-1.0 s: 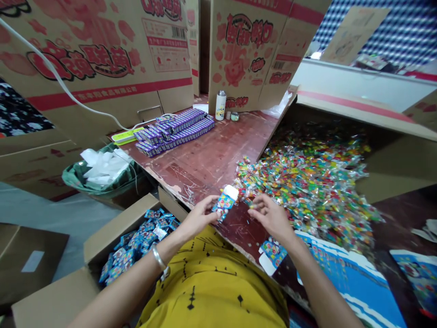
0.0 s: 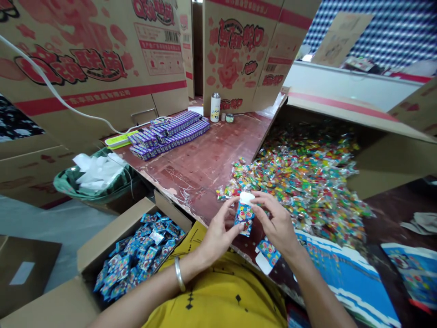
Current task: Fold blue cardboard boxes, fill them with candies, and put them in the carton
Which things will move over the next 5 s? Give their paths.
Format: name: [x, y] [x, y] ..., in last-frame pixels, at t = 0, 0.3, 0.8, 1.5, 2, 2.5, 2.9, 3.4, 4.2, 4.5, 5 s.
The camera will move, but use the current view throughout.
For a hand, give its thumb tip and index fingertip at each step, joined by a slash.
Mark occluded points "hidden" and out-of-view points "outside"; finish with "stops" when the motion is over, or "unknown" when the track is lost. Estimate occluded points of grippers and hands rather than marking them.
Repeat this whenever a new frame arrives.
small blue candy box: [244, 215] [246, 219] [248, 227] [245, 230] [219, 230] hidden hidden hidden hidden hidden hidden
small blue candy box: [269, 252] [269, 252] [269, 252] [269, 252] [269, 252] [269, 252] [273, 248] [274, 249] [266, 255] [271, 247] [251, 242]
left hand: [246, 226]/[241, 199] [248, 228]/[244, 201] [251, 231]/[246, 212] [245, 233]/[247, 210] [222, 233]/[229, 218] [193, 219]/[201, 215] [270, 281]/[269, 273] [268, 280]/[271, 272] [246, 268]/[248, 270] [248, 248]/[246, 258] [245, 230]/[256, 225]
right hand: [257, 207]/[250, 202] [256, 209]/[251, 205] [255, 214]/[257, 210] [254, 214]/[255, 221] [234, 253]/[244, 206] [284, 231]/[284, 220] [287, 235]/[285, 232] [275, 238]/[283, 235] [257, 259]/[259, 241] [268, 267]/[259, 259] [255, 283]/[251, 267]

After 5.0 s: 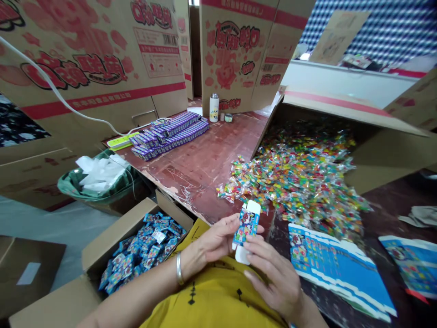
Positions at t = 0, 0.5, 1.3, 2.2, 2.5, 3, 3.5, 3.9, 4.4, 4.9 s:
small blue candy box: [247, 230] [240, 225] [244, 217] [240, 232] [241, 230] [240, 230] [240, 210] [247, 212] [249, 213] [248, 226]
clear-wrapped colorful candy: hidden hidden hidden hidden hidden hidden [286, 195] [272, 199] hidden hidden
left hand: [243, 223]/[254, 219] [242, 238]/[254, 221] [249, 221]/[250, 219] [244, 230]/[238, 213] [243, 233]/[243, 213] [244, 228]/[249, 216] [236, 218]/[232, 204] [246, 225]/[244, 217] [255, 224]/[249, 200] [254, 229]/[245, 210]
right hand: [254, 272]/[249, 256] [253, 248]/[251, 216] [261, 223]/[263, 212] [248, 220]/[251, 221] [248, 220]/[251, 219] [254, 216]/[252, 226] [287, 197]/[284, 196] [281, 196]/[281, 198] [261, 208]/[257, 200] [258, 214]/[261, 208]

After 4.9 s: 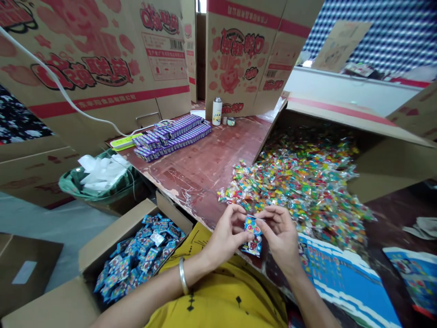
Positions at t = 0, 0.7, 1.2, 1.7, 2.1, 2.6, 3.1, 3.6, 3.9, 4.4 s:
small blue candy box: [252, 235] [248, 238] [181, 228] hidden hidden hidden hidden hidden hidden hidden
small blue candy box: hidden hidden hidden hidden [301, 254] [305, 245] [281, 242] [256, 224] [256, 231] [257, 227]
left hand: [255, 237]/[247, 216] [250, 243]/[251, 218] [179, 240]/[190, 232] [241, 237]/[247, 236] [303, 317]/[301, 303] [302, 269]/[301, 258] [297, 261]/[293, 232] [258, 231]/[263, 217] [258, 242]/[268, 225] [258, 229]/[261, 226]
right hand: [260, 221]/[264, 214] [254, 220]/[256, 227] unknown

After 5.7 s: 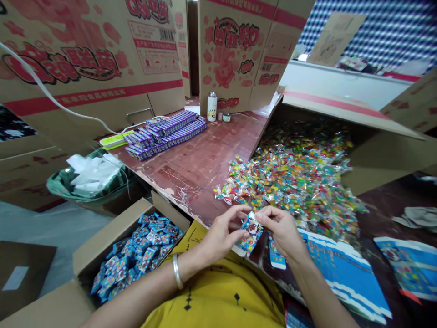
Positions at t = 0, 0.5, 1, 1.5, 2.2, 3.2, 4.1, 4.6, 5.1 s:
small blue candy box: [250, 233] [246, 237] [246, 218] [258, 225] [255, 234] [245, 228] hidden hidden hidden
small blue candy box: [277, 252] [277, 252] [277, 252] [277, 252] [277, 252] [277, 252] [277, 252] [277, 241] [273, 227]
left hand: [249, 235]/[252, 211] [249, 232]/[247, 220] [247, 231]/[246, 217] [259, 233]/[262, 226] [256, 235]/[249, 216] [247, 227]/[244, 211] [195, 242]/[201, 242] [275, 290]/[273, 277] [275, 249]/[272, 214]
right hand: [256, 215]/[260, 220] [268, 223]/[263, 217] [312, 203]/[312, 203] [266, 212]/[264, 215] [262, 218]/[266, 215] [242, 242]/[246, 210] unknown

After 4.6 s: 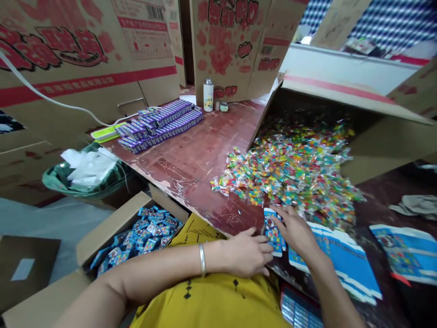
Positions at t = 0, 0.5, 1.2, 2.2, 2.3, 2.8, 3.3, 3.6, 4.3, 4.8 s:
small blue candy box: [273, 231] [268, 218] [254, 227] [247, 218] [248, 219] [245, 225] [242, 225] [240, 229] [245, 215] [252, 215]
left hand: [271, 278]/[269, 265] [271, 239]/[269, 205] [254, 243]/[265, 222] [248, 218]/[240, 197] [246, 218]/[241, 196] [247, 223]/[247, 210] [242, 223]/[243, 206] [244, 224]/[248, 207] [243, 219]/[239, 207] [254, 227]/[251, 216]
right hand: [275, 217]/[271, 209] [276, 204]/[280, 212] [261, 238]/[257, 230] [255, 218]/[259, 206] [255, 217]/[260, 203] [258, 214]/[258, 211] [249, 209]/[251, 211] [252, 210]/[252, 219] [298, 196]/[299, 197] [269, 205]/[268, 208]

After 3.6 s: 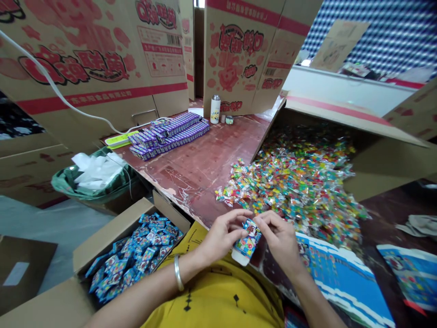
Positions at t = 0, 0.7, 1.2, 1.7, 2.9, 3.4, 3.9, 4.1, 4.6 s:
small blue candy box: [247, 240] [249, 226] [256, 225] [256, 228] [247, 230] hidden hidden hidden hidden
stack of flat blue box blanks: [342, 277] [342, 277] [342, 277] [342, 277] [342, 277] [342, 277] [342, 277] [342, 277] [333, 267]
left hand: [249, 235]/[253, 218] [248, 230]/[243, 218] [259, 239]/[255, 227] [258, 236]/[255, 215] [249, 231]/[247, 212] [130, 255]/[147, 243] [250, 261]/[257, 257] [293, 306]/[297, 290] [297, 312]/[299, 290]
right hand: [257, 221]/[257, 230] [301, 208]/[303, 210] [273, 217]/[272, 220] [264, 225]/[261, 218] [244, 244]/[250, 211] unknown

